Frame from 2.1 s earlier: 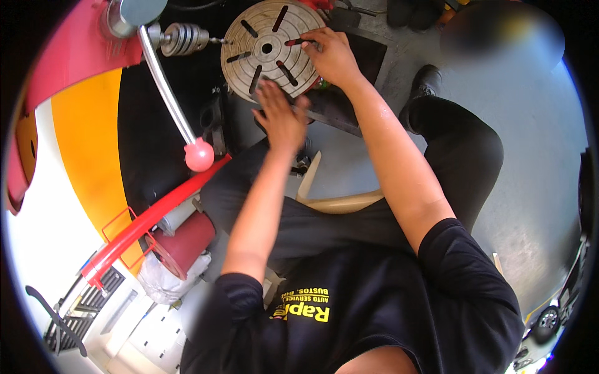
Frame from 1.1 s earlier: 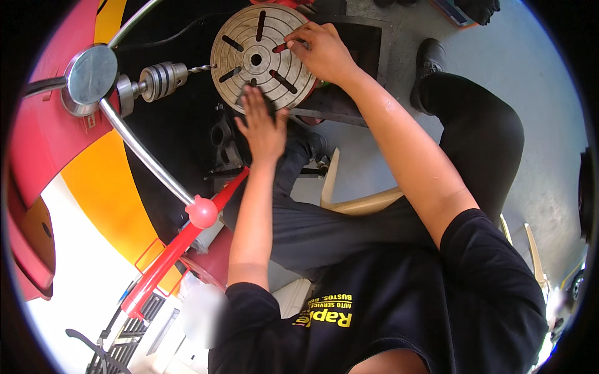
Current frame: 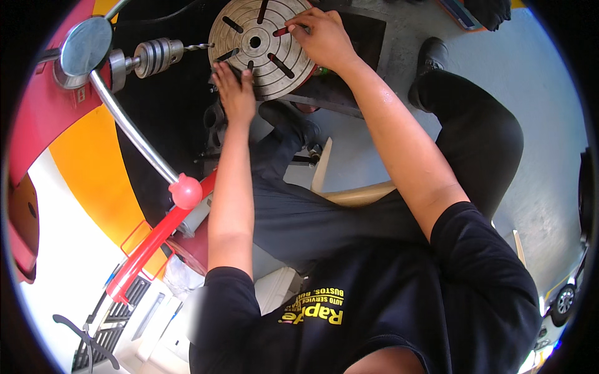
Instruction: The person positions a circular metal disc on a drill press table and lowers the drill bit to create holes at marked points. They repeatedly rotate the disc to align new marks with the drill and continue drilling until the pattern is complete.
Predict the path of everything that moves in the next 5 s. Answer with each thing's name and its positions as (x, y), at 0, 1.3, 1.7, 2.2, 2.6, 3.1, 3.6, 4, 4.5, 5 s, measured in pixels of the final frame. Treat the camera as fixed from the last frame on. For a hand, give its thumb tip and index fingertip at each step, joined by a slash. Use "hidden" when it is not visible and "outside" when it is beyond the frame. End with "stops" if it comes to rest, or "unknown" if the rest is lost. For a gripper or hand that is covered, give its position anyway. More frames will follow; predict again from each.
dark sandpaper pad: (231, 77) (225, 33) (246, 38) (240, 20) (279, 19) (282, 14) (309, 46) (287, 53) (267, 46) (263, 64)
left hand: (253, 74)/(225, 63) (251, 26)/(218, 24) (259, 31)/(228, 19) (267, 19)/(241, 6) (301, 25)/(273, 3) (319, 27)/(287, 1) (346, 68)/(313, 31) (323, 65)/(285, 38) (319, 61)/(277, 37) (294, 63)/(258, 42)
right hand: (292, 28)/(290, 23) (297, 37)/(290, 29) (297, 34)/(291, 27) (299, 36)/(293, 30) (327, 17)/(321, 9) outside outside (291, 31)/(293, 35) outside/(286, 17) outside/(285, 10)

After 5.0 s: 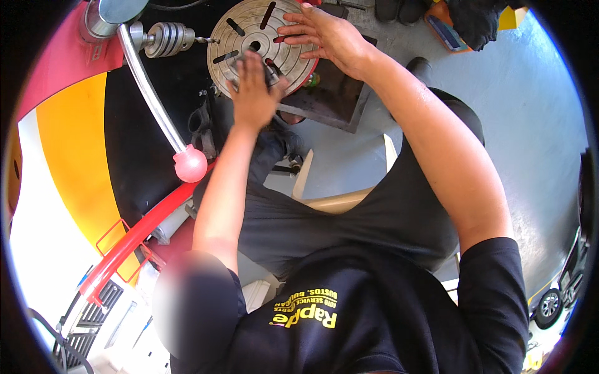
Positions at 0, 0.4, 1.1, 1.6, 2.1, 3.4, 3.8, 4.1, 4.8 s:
dark sandpaper pad: (256, 71) (242, 71) (243, 88) (252, 91) (238, 89) (298, 68) (299, 47) (292, 37) (278, 15)
left hand: (285, 72)/(253, 49) (273, 72)/(239, 53) (273, 91)/(238, 71) (276, 100)/(243, 77) (271, 89)/(236, 73) (332, 91)/(307, 53) (324, 68)/(304, 30) (314, 54)/(292, 21) (309, 31)/(282, 5)
right hand: (304, 4)/(285, 21) (292, 14)/(279, 33) (293, 13)/(281, 32) (290, 22)/(281, 38) (292, 29)/(284, 41) (305, 29)/(300, 25) (321, 25)/(316, 14) (321, 28)/(315, 20) (324, 28)/(315, 22)

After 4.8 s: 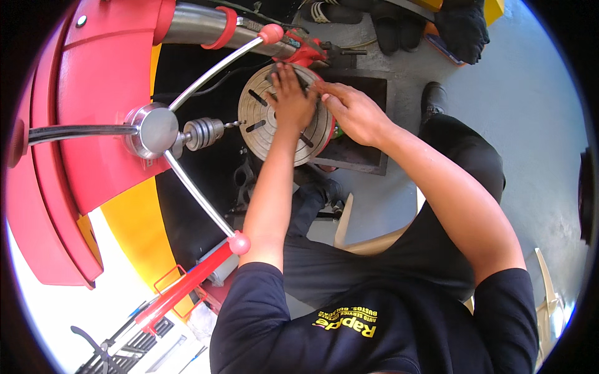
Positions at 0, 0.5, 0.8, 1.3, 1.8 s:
dark sandpaper pad: (290, 80) (279, 91) (268, 102) (284, 128) (282, 129)
left hand: (321, 90)/(291, 69) (295, 92)/(266, 79) (289, 97)/(260, 84) (298, 127)/(269, 115) (281, 142)/(268, 131)
right hand: (327, 96)/(320, 87) (321, 99)/(315, 87) (320, 99)/(316, 89) (315, 95)/(313, 84) (332, 109)/(323, 97)

